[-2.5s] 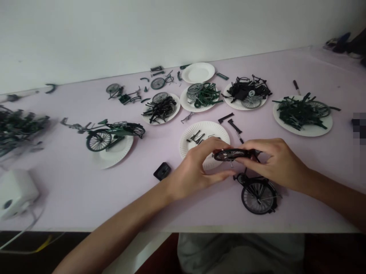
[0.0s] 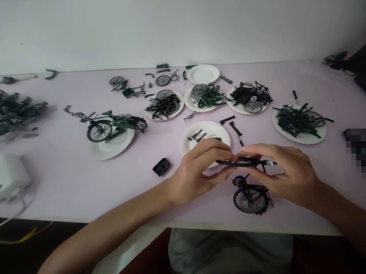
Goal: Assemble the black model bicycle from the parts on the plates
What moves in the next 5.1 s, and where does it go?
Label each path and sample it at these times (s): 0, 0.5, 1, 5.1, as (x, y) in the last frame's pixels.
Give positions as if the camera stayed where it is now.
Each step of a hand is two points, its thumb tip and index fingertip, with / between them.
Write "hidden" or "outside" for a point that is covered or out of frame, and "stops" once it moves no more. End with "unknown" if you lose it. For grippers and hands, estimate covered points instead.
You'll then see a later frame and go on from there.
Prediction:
black model bicycle: (248, 177) (245, 166) (243, 171) (241, 132)
left hand: (236, 172)/(238, 162) (239, 180)/(237, 167) (246, 211)/(238, 222) (198, 127)/(200, 124)

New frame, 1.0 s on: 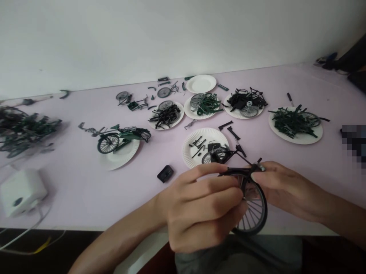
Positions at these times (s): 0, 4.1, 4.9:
black model bicycle: (237, 174) (237, 137) (235, 137)
left hand: (240, 210)/(234, 221) (198, 134)/(199, 131) (201, 138)/(206, 138)
right hand: (249, 175)/(245, 194) (242, 144)/(236, 138) (239, 146)/(233, 141)

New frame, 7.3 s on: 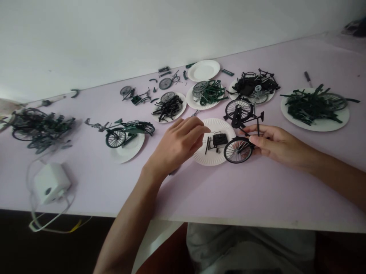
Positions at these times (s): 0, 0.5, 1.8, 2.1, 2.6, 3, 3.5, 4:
thin wire fender stay: (209, 133) hidden (231, 142) (234, 142) (234, 145) (236, 143) hidden hidden
left hand: (204, 134)/(210, 133) (229, 144)/(231, 143) (234, 142)/(234, 144) (234, 141)/(233, 143) (231, 141)/(230, 145) (233, 144)/(233, 142) (238, 167)/(247, 166) (236, 158)/(243, 158)
right hand: (248, 136)/(240, 132) (248, 134)/(240, 130) (246, 138)/(239, 133) (245, 139)/(238, 133) (244, 144)/(237, 136) (246, 142)/(239, 133) (249, 137)/(243, 134) (247, 141)/(242, 135)

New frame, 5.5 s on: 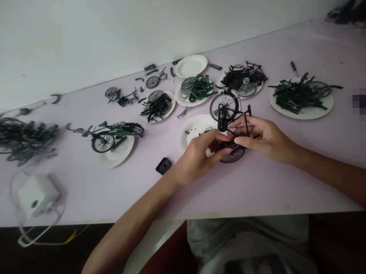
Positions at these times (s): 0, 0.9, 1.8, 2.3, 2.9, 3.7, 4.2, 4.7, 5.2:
left hand: (230, 151)/(229, 142) (230, 154)/(230, 146) (194, 130)/(197, 127) (189, 131)/(196, 137) (184, 129)/(190, 134) (183, 133)/(187, 136) (188, 131)/(191, 135) (187, 130)/(191, 131) (185, 132)/(190, 130)
right hand: (233, 140)/(230, 130) (230, 160)/(224, 146) (236, 153)/(233, 145) (236, 151)/(231, 140) (237, 153)/(234, 142) (235, 153)/(233, 143) (236, 153)/(232, 142) (233, 153)/(233, 144) (233, 149)/(233, 143)

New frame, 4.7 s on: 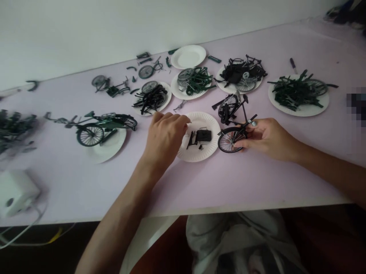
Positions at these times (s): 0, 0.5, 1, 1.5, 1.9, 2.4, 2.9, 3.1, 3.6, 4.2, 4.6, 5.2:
tiny metal screw: (191, 123) (190, 121) (198, 124) (208, 128) (219, 132) (234, 148) hidden hidden hidden hidden hidden hidden
left hand: (184, 124)/(188, 125) (182, 126)/(187, 124) (187, 125)/(193, 127) (186, 126)/(199, 121) (206, 137)/(216, 137) (232, 150)/(233, 148) (231, 146)/(235, 148) (233, 147)/(235, 148) (235, 146)/(235, 147) (232, 146)/(235, 147) (231, 146)/(234, 148) (233, 146)/(238, 147)
right hand: (233, 148)/(232, 139) (232, 144)/(232, 138) (232, 148)/(232, 140) (233, 148)/(231, 141) (233, 146)/(229, 133) (232, 144)/(231, 134) (232, 146)/(231, 136) (232, 145)/(229, 134) (234, 146)/(230, 136) (238, 144)/(234, 139) (237, 139)/(236, 139) (236, 137)/(231, 137)

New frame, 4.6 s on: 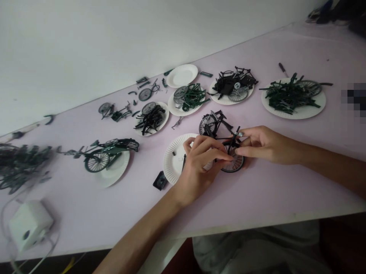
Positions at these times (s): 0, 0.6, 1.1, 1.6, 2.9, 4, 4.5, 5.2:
left hand: (229, 159)/(231, 161) (230, 160)/(236, 160) (219, 162)/(224, 161) (221, 162)/(231, 159) (237, 184)/(240, 175) (232, 160)/(232, 159) (231, 156)/(232, 158) (230, 161)/(234, 160)
right hand: (233, 152)/(234, 151) (232, 150)/(228, 149) (232, 147)/(224, 143) (233, 160)/(226, 150) (235, 151)/(230, 148) (230, 155)/(224, 152) (230, 154)/(222, 148) (230, 150)/(225, 151)

